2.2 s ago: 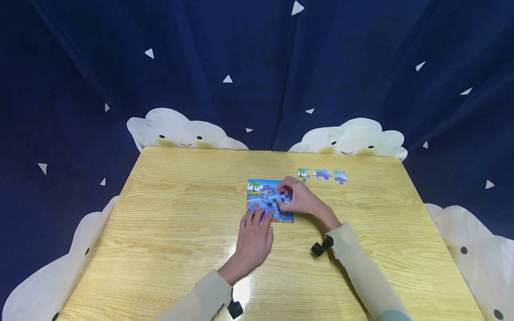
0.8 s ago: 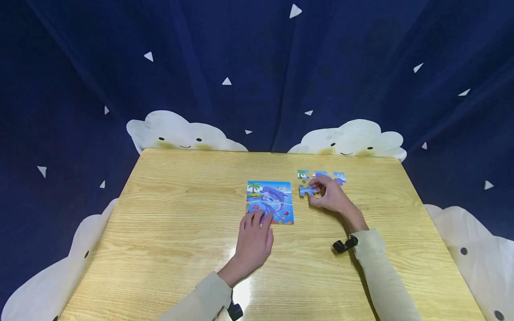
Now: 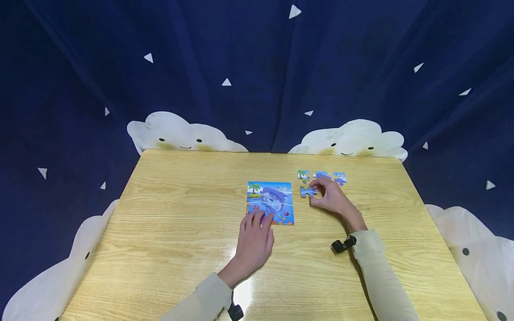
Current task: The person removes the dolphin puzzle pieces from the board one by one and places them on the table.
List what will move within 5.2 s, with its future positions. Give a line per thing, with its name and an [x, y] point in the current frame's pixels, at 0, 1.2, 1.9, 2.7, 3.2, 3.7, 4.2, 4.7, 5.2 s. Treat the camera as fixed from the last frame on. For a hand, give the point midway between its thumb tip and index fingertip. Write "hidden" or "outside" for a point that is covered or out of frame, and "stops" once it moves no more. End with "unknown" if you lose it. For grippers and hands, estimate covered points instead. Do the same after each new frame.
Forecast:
right hand: [312, 193] [309, 193] [289, 202] [275, 203] stops

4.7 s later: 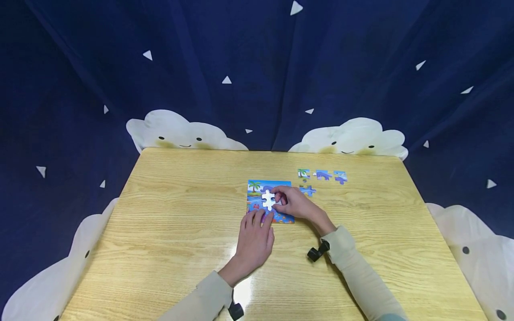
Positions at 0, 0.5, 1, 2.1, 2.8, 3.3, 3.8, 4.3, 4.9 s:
dolphin body puzzle piece with tabs: [268, 200] [270, 200] [270, 200] [295, 196] [324, 192] [329, 191] [324, 191] stops
right hand: [274, 201] [274, 202] [272, 202] [300, 197] [330, 194] [335, 193] [330, 193] [330, 191] [296, 202]

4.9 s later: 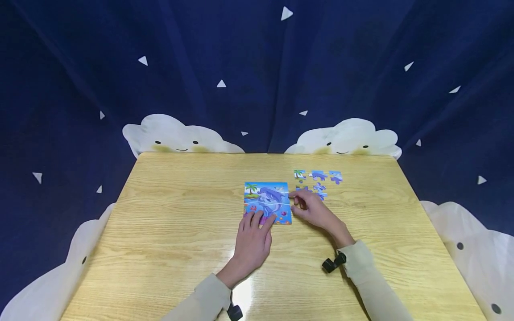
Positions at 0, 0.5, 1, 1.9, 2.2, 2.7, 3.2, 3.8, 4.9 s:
blue sea puzzle piece with dolphin back: [282, 202] [282, 202] [282, 202] [282, 203] [282, 202] [280, 204] [279, 205] [281, 206] [297, 203]
right hand: [292, 203] [287, 201] [284, 202] [284, 203] [284, 203] [280, 205] [279, 206] [282, 207] [303, 205]

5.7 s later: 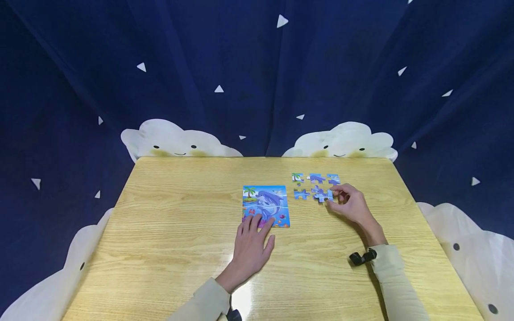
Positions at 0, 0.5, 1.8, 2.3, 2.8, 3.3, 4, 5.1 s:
blue sea puzzle piece with dolphin back: [324, 196] [334, 194] stops
left hand: [276, 227] [276, 227] [275, 226] [262, 216] [249, 210] stops
right hand: [331, 197] [341, 195] [314, 201] [276, 212] [260, 218] [257, 220] [259, 220] [253, 221]

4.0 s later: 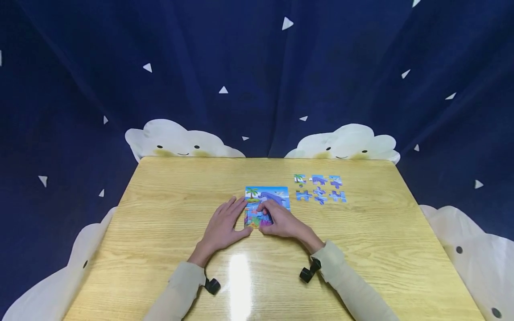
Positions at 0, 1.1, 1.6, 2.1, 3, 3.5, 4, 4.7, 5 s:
corner puzzle piece with red fish and green coral: [255, 219] [253, 218] [253, 219] [257, 216] [292, 214] [300, 212] [305, 214] stops
right hand: [261, 220] [255, 221] [256, 223] [266, 219] [297, 215] [305, 214] [311, 216] [305, 213] [290, 215]

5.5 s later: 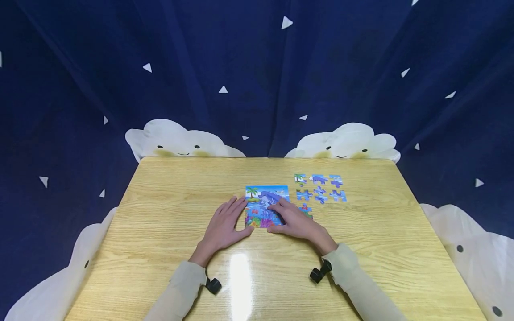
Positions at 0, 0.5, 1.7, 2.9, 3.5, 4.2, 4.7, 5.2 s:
blue puzzle piece with pink coral: [268, 220] [269, 220] [271, 221] [275, 222] [282, 221] [301, 216] [316, 214] [326, 213]
right hand: [269, 218] [271, 219] [272, 221] [281, 224] [288, 223] [307, 219] [322, 215] [331, 215]

